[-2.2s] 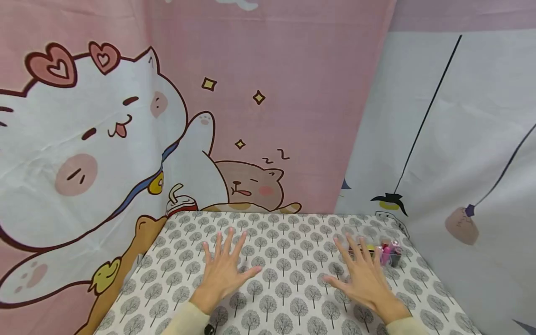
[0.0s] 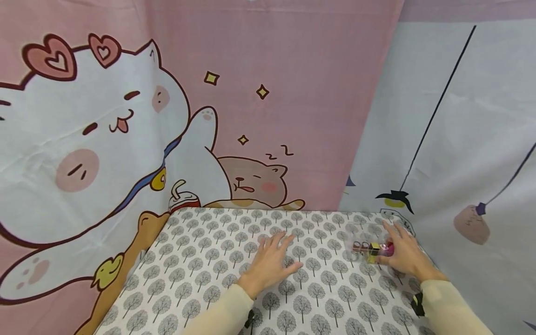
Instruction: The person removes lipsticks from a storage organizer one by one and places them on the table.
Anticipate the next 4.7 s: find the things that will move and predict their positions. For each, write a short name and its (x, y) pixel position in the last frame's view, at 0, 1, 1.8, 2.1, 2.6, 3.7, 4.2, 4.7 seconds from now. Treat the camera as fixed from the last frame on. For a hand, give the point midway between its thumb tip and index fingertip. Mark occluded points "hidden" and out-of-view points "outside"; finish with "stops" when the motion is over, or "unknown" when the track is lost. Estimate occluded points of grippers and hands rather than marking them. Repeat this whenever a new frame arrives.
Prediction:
clear acrylic lipstick organizer: (376, 246) (366, 249) (353, 254) (347, 255) (336, 257) (316, 260) (303, 261) (295, 262)
reddish-brown lipstick with clear case: (356, 248) (345, 251) (331, 256) (324, 257) (313, 258) (293, 263) (280, 265) (272, 267)
reddish-brown lipstick with clear case: (365, 248) (353, 251) (339, 256) (333, 257) (321, 259) (301, 263) (288, 264) (280, 266)
yellow lipstick with black band: (374, 252) (361, 256) (349, 261) (342, 261) (331, 263) (310, 267) (298, 269) (290, 270)
left hand: (304, 249) (329, 253) (336, 253) (330, 255) (318, 257) (297, 258) (285, 261) (276, 262)
right hand: (387, 239) (377, 244) (368, 250) (364, 250) (357, 251) (337, 254) (327, 254) (319, 255)

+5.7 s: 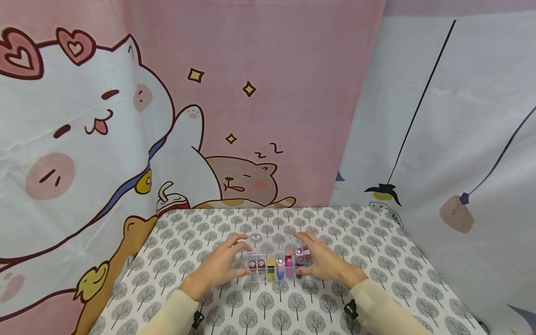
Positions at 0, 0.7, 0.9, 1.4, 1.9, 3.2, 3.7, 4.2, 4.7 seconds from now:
reddish-brown lipstick with clear case: (252, 267) (252, 266) (253, 266) (252, 265) (252, 265) (252, 264) (252, 259) (251, 253) (249, 245)
left hand: (257, 262) (259, 261) (260, 260) (260, 261) (261, 265) (262, 265) (261, 258) (259, 252) (256, 243)

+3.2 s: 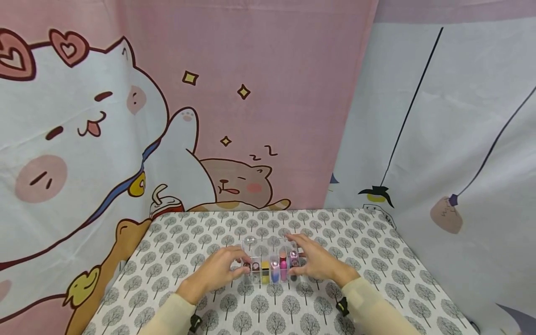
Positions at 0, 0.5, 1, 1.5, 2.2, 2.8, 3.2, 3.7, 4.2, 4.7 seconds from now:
reddish-brown lipstick with clear case: (247, 266) (247, 262) (246, 256) (243, 247) (233, 238) (228, 240) (228, 243) (228, 246) stops
left hand: (256, 267) (255, 261) (254, 254) (251, 246) (241, 236) (238, 241) (237, 244) (237, 246) stops

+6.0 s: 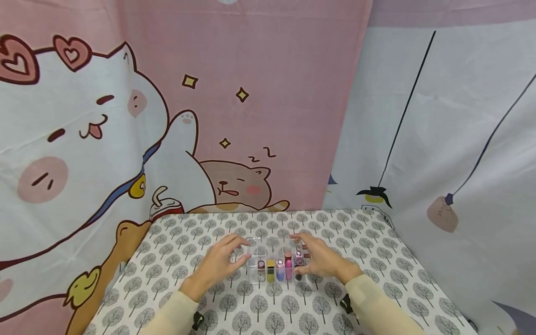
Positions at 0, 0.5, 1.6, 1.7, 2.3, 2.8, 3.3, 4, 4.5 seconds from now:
reddish-brown lipstick with clear case: (261, 267) (261, 267) (261, 267) (261, 267) (261, 265) (261, 264) (261, 261) (259, 255) (255, 251)
left hand: (256, 252) (265, 261) (269, 267) (269, 267) (269, 267) (269, 266) (269, 263) (267, 255) (263, 252)

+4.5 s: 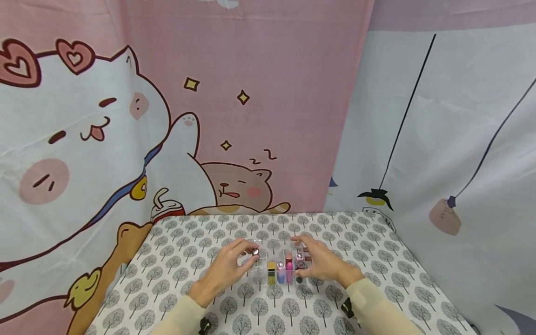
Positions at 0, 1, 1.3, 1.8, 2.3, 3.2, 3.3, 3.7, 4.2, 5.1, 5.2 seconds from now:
reddish-brown lipstick with clear case: (255, 253) (241, 249) (237, 250) (229, 251) (225, 251) (221, 251) stops
left hand: (263, 255) (249, 251) (244, 252) (237, 254) (233, 254) (227, 253) (227, 253) (227, 253) (226, 252) stops

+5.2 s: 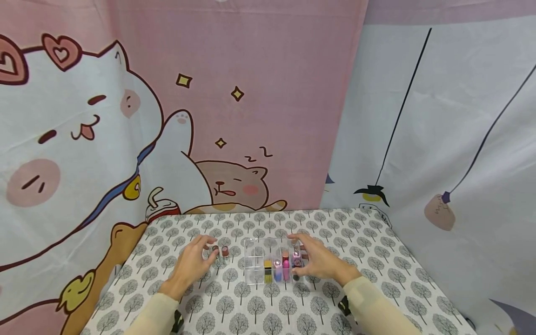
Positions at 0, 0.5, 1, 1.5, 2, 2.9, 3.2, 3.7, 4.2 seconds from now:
left hand: (222, 248) (225, 245) (233, 245) (244, 247) (253, 250) (270, 263) (275, 266) stops

